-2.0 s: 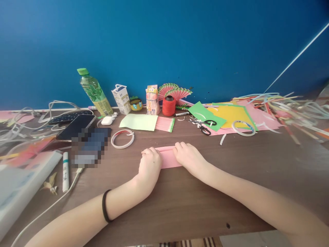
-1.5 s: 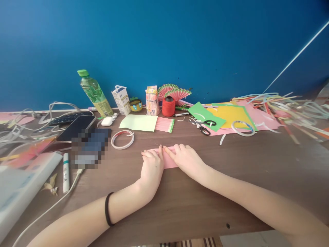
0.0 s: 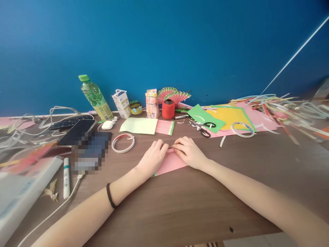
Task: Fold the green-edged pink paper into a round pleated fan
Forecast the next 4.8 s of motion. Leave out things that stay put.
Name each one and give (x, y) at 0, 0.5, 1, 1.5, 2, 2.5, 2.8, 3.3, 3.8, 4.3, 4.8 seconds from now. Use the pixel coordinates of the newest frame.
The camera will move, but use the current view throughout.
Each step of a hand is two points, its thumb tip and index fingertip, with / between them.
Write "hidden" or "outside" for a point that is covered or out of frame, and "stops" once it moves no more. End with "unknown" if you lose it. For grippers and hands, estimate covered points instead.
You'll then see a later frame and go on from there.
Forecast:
green-edged pink paper: (169, 161) (168, 159) (167, 140) (165, 150) stops
left hand: (168, 151)/(165, 151) (158, 149)/(161, 153) (153, 137)/(151, 141) (153, 157)/(149, 158) (151, 156)/(150, 157) (151, 156)/(150, 156) (151, 156)/(150, 156) (151, 156)/(151, 156) (151, 155)/(163, 153) (151, 156)/(155, 157) (149, 157)/(151, 156)
right hand: (175, 149)/(169, 149) (174, 147)/(174, 149) (182, 138)/(177, 138) (176, 150)/(176, 153) (176, 150)/(177, 153) (176, 150)/(177, 153) (177, 151)/(177, 153) (176, 151)/(178, 154) (177, 151)/(166, 156) (177, 152)/(173, 156) (177, 155)/(177, 154)

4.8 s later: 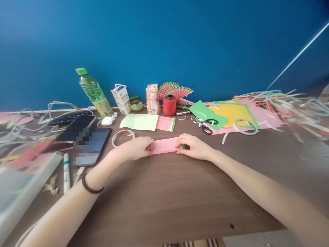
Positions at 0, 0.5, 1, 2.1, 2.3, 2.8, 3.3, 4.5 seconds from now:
left hand: (150, 154)/(151, 152) (150, 140)/(152, 142) (150, 144)/(151, 146) (149, 146)/(153, 147) (148, 145)/(150, 147) (149, 145)/(150, 148) (149, 144)/(149, 148) (148, 147)/(153, 148)
right hand: (178, 151)/(178, 151) (183, 136)/(180, 137) (181, 142)/(179, 144) (190, 146)/(182, 147) (186, 143)/(180, 145) (184, 144)/(181, 146) (186, 145)/(180, 147) (186, 148)/(181, 150)

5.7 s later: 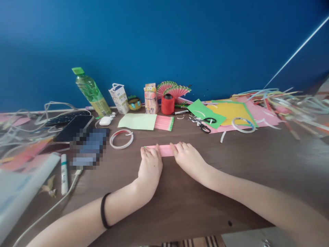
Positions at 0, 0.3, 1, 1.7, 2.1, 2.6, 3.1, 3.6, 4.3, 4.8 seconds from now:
green-edged pink paper: (165, 150) (165, 151) (167, 145) (167, 136) (166, 140) (167, 145) stops
left hand: (151, 158)/(156, 147) (150, 153)/(151, 154) (157, 143)/(164, 137) (157, 136)/(157, 138) (154, 141)/(154, 142) (156, 147)/(160, 148) (155, 145)/(156, 149) stops
right hand: (181, 151)/(172, 145) (180, 150)/(176, 151) (175, 140)/(168, 135) (179, 134)/(178, 135) (178, 140)/(177, 141) (178, 147)/(174, 147) (178, 144)/(177, 146) stops

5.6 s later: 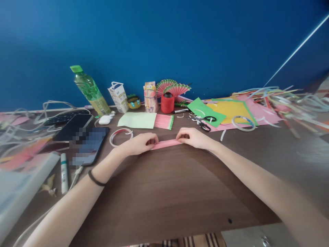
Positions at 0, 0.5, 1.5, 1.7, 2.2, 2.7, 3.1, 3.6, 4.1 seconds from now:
left hand: (154, 145)/(156, 146) (154, 145)/(156, 146) (152, 146)/(162, 145) (153, 146)/(163, 146) (154, 146)/(158, 149) (156, 145)/(156, 145) (154, 142)/(156, 144) (150, 143)/(151, 146) (150, 145)/(153, 148)
right hand: (179, 140)/(178, 142) (179, 141)/(179, 143) (180, 141)/(169, 143) (181, 141)/(167, 146) (180, 143)/(176, 147) (177, 146)/(174, 142) (179, 140)/(175, 141) (180, 141)/(176, 142) (184, 140)/(179, 145)

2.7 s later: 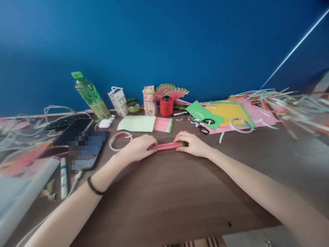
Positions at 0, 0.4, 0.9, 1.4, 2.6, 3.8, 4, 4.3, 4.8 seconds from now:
green-edged pink paper: (167, 146) (165, 147) (165, 147) (165, 148) (165, 148) (165, 148) (165, 149) (165, 149) (164, 139)
roll of white double-sided tape: (121, 141) (121, 141) (121, 141) (121, 141) (121, 141) (121, 141) (121, 141) (121, 141) (113, 141)
left hand: (156, 149)/(156, 149) (154, 146)/(155, 148) (150, 147)/(151, 150) (150, 149)/(153, 151) (147, 154)/(152, 157) (151, 158)/(160, 147) (151, 158)/(157, 148) (151, 156)/(154, 152) (140, 137)/(133, 134)
right hand: (176, 149)/(174, 145) (178, 143)/(174, 144) (179, 144)/(175, 145) (183, 143)/(179, 148) (180, 145)/(177, 148) (177, 150)/(173, 147) (178, 149)/(176, 151) (179, 151)/(177, 152) (177, 139)/(174, 137)

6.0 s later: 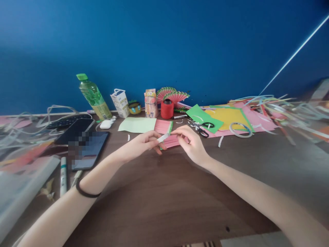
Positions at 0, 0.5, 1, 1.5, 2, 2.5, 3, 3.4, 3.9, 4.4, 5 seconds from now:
green-edged pink paper: (172, 142) (172, 142) (172, 142) (172, 142) (173, 141) (177, 143) (184, 142) (183, 141) (188, 139) (183, 147) (169, 135)
roll of white double-sided tape: (160, 139) (161, 143) (161, 141) (161, 141) (148, 132) (147, 133) (151, 133) (154, 142) (158, 147) (162, 154) (160, 154)
left hand: (161, 141)/(163, 142) (166, 146)/(169, 141) (165, 147)/(169, 142) (161, 145)/(164, 143) (150, 133)/(146, 141) (149, 134)/(144, 142) (153, 135)/(152, 140) (158, 140)/(157, 136) (166, 145)/(168, 140) (171, 141)/(170, 147) (175, 141)/(176, 148)
right hand: (181, 137)/(171, 135) (177, 143)/(164, 137) (170, 145)/(172, 146) (173, 139)/(176, 140) (176, 147)/(173, 135) (178, 142)/(179, 144) (178, 138)/(178, 134) (177, 138)/(173, 130) (181, 133)/(179, 132) (177, 133)/(175, 135) (175, 134)/(177, 131)

